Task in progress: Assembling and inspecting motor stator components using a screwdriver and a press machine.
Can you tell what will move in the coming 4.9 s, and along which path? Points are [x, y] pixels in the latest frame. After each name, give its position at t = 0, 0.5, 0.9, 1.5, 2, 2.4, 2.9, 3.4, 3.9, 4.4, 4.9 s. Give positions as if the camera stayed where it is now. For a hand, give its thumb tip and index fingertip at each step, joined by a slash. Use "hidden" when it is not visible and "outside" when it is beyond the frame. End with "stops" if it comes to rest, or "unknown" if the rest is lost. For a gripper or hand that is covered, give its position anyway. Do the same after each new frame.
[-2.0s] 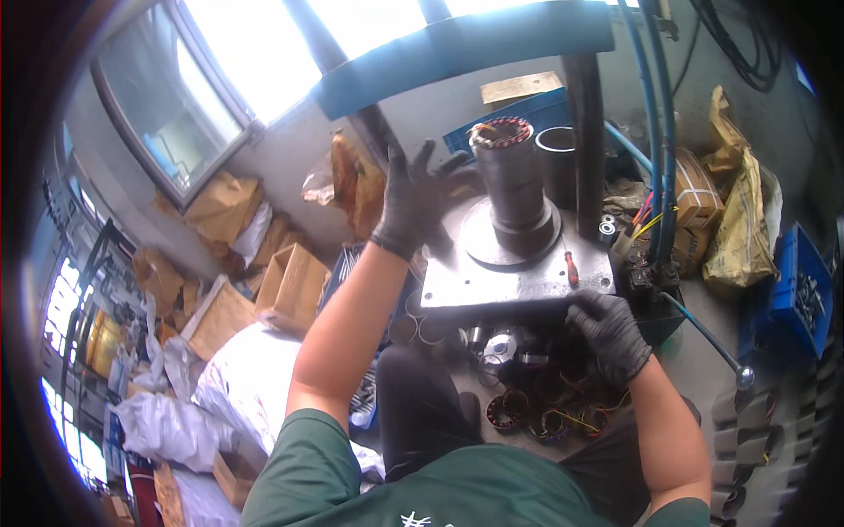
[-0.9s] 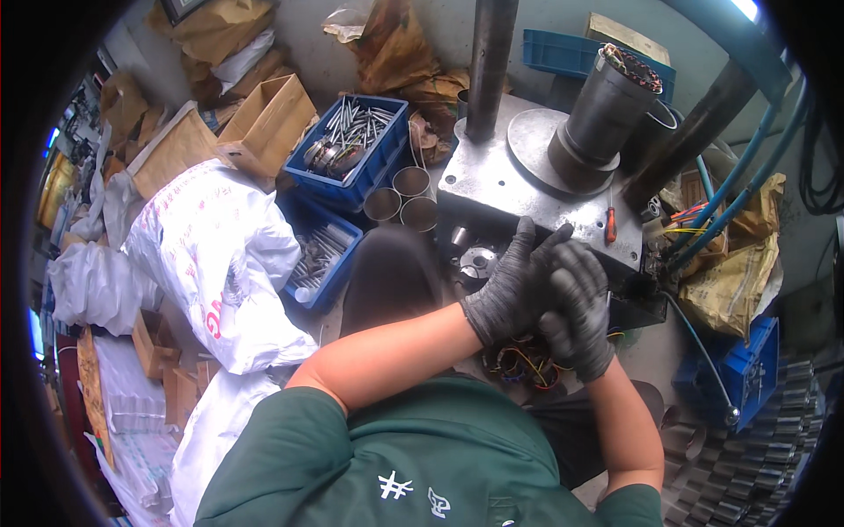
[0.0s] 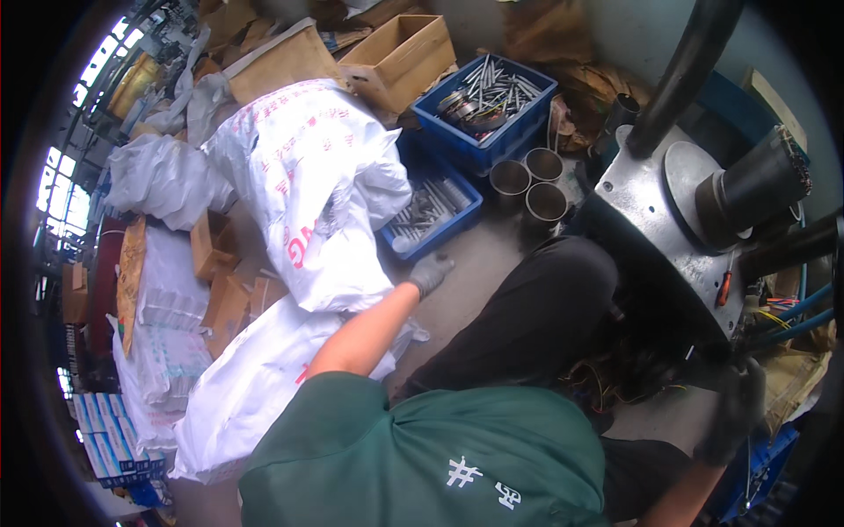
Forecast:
shiny steel motor sleeve: [543, 207] [546, 205] [514, 203] [698, 75] [795, 114] [813, 141] [814, 145] stops
round steel fixture base: [719, 211] [719, 211] [719, 211] [719, 211] [719, 211] [719, 211] [719, 211] [719, 211] [728, 227] [727, 232] [729, 236]
blue press lever with chrome knob: [744, 435] [745, 429] [758, 431] [776, 396] [778, 413] [776, 416] [773, 417] [739, 435] [727, 434] stops
left hand: [456, 262]/[447, 251] [542, 236]/[535, 210] [508, 220]/[500, 212] [641, 54]/[635, 64] [775, 60]/[764, 59] unknown
right hand: [731, 377]/[743, 359] [744, 498]/[752, 489] [771, 488]/[783, 480] unknown

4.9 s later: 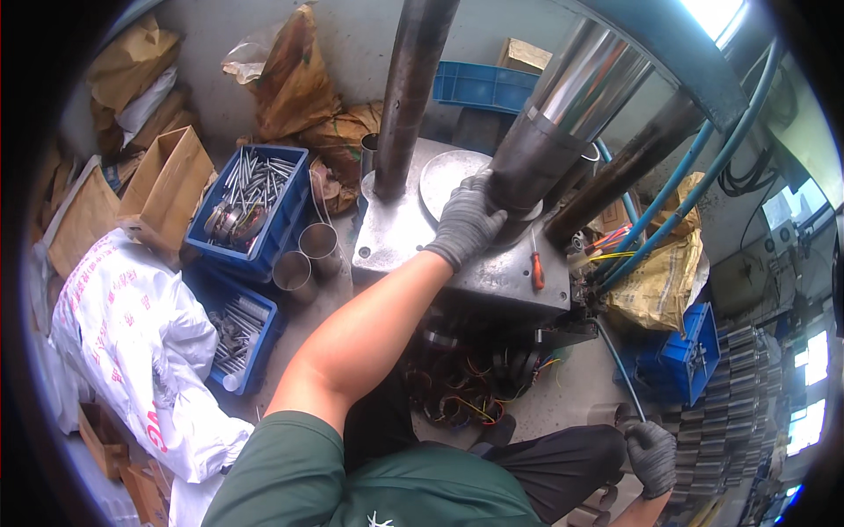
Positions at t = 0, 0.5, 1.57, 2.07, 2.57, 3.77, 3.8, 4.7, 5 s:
dark cylindrical press fixture: [533, 162] [532, 162] [532, 160] [530, 166] [526, 171] [519, 180] stops

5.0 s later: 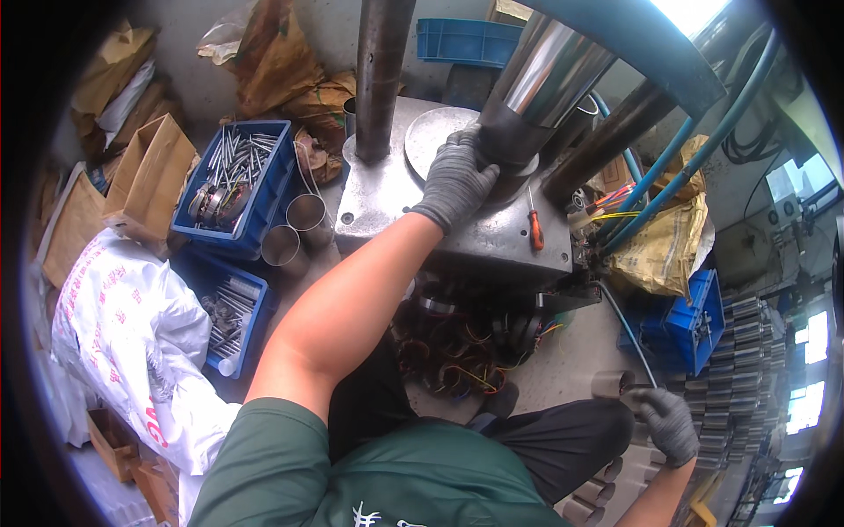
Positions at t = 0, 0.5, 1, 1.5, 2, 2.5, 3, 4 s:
round steel fixture base: [510, 182] [508, 182] [509, 183] [507, 182] [495, 174] [498, 165] stops
blue press lever with chrome knob: [630, 336] [631, 333] [629, 339] [631, 329] [673, 290] [677, 280] [676, 281] [665, 301]
orange-handled screwdriver: [535, 228] [535, 228] [535, 228] [535, 228] [535, 228] [535, 228] [532, 209] [536, 190]
left hand: [493, 167]/[476, 128] [490, 167]/[476, 129] [490, 167]/[479, 131] [488, 165]/[475, 132] [479, 182]/[468, 160] [481, 329]/[514, 303] [532, 237]/[535, 230] [529, 291]/[521, 279]
right hand: [645, 406]/[641, 393] [644, 406]/[638, 395] [640, 409]/[634, 402] [662, 391]/[658, 377] [745, 261]/[746, 245] [740, 231]/[752, 214] [730, 225]/[761, 205] [730, 279]/[733, 272]

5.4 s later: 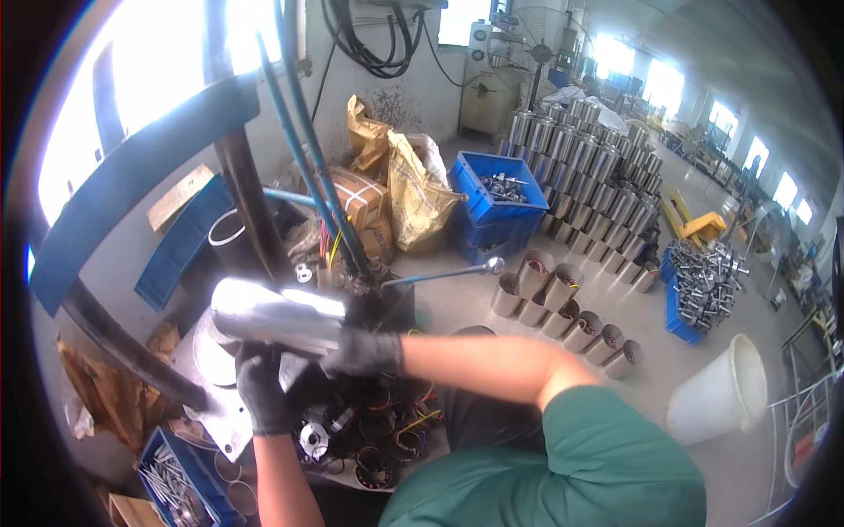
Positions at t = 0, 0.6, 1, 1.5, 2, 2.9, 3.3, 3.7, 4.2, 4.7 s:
shiny steel motor sleeve: [306, 324] [349, 349] [403, 348] [534, 334] [549, 395] [568, 361] [590, 311] [589, 302] hidden hidden
wound motor stator with wires: hidden hidden hidden hidden [555, 392] [578, 357] [596, 305] [597, 297] hidden hidden
dark cylindrical press fixture: [244, 311] [280, 335] [303, 348] [293, 346] [272, 352] [281, 354] [288, 351] [293, 351] [320, 337] [319, 326]
left hand: [264, 356]/[262, 340] [258, 312]/[258, 303] [263, 303]/[255, 302] [260, 291]/[259, 294] [238, 295]/[243, 298] [228, 304]/[234, 305] [253, 296]/[252, 300] [246, 301]/[246, 299] [268, 303]/[262, 294] [286, 336]/[274, 345]
right hand: [327, 368]/[311, 357] [360, 362]/[353, 364] [433, 343]/[394, 340] [530, 334]/[533, 338] [536, 406]/[539, 405] [566, 355]/[564, 354] [597, 309]/[591, 315] [574, 313]/[567, 320] [440, 317]/[435, 315] [330, 342]/[317, 337]

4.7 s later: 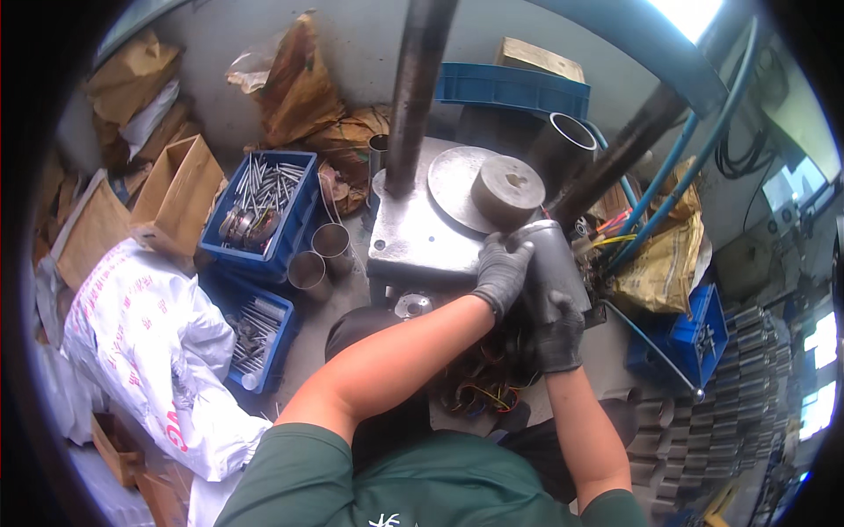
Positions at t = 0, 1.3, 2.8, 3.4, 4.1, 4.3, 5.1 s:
dark cylindrical press fixture: [550, 270] [518, 158] [530, 154] [530, 154] [530, 154] [530, 154] hidden
orange-handled screwdriver: [548, 222] [548, 222] [548, 222] [548, 222] [544, 214] [544, 221] [589, 276]
wound motor stator with wires: hidden hidden [522, 334] [535, 286] [481, 238] [483, 251] [503, 270]
left hand: [526, 245]/[502, 235] [542, 251]/[531, 243] [543, 271]/[532, 249] [539, 295]/[542, 251] [479, 241]/[478, 207] [475, 242]/[487, 215] [503, 255]/[526, 235]
right hand: [557, 294]/[546, 276] [509, 123]/[510, 126] [536, 334]/[544, 310] [556, 286]/[564, 271] [540, 238]/[549, 224] [539, 244]/[542, 228] [610, 271]/[607, 264]

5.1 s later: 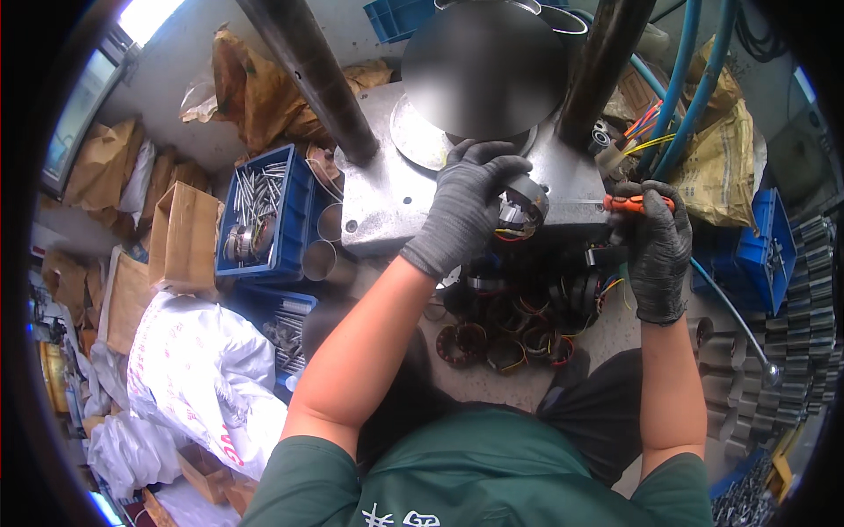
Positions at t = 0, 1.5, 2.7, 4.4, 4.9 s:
orange-handled screwdriver: [622, 203] [620, 215] [589, 187] [577, 204] [561, 211]
left hand: [501, 197]/[522, 165] [494, 185]/[528, 167] [486, 181]/[520, 156] [535, 193]/[514, 160] [523, 201]/[505, 170]
right hand: [648, 195]/[644, 184] [634, 209]/[639, 190] [607, 200]/[613, 191] [590, 221]/[580, 201] [576, 228]/[570, 209]

